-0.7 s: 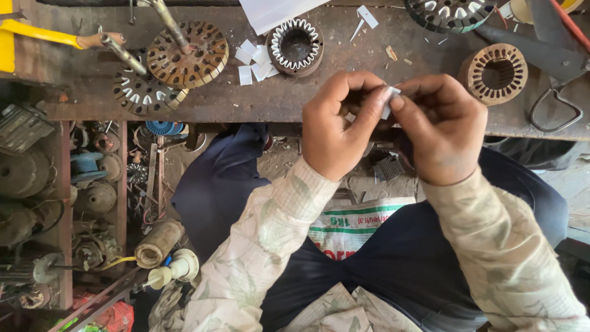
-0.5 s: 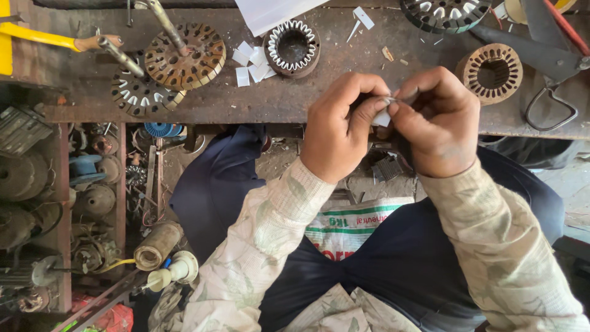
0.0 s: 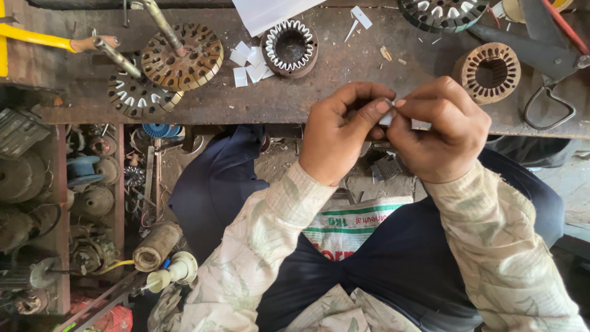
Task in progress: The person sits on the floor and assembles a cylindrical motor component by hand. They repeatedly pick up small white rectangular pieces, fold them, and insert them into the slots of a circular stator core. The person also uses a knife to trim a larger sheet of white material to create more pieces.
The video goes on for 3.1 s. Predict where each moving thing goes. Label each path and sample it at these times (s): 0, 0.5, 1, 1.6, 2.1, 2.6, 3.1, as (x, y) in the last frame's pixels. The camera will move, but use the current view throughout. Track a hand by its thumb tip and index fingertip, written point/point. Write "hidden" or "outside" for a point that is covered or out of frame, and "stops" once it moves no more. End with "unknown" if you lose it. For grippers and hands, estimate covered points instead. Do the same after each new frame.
small white insulation piece: (387, 115) (386, 117) (375, 113) (385, 107) (382, 119) (384, 123) (390, 124)
left hand: (383, 105)/(387, 99) (379, 104)/(387, 98) (367, 97)/(364, 95) (378, 100)/(378, 89) (377, 105)/(376, 107) (379, 111)/(383, 109) (384, 110)/(386, 110)
right hand: (398, 108)/(405, 106) (396, 108)/(402, 108) (386, 106)/(389, 100) (396, 98)/(402, 97) (395, 109)/(403, 110) (396, 113)/(401, 101) (393, 121)/(399, 116)

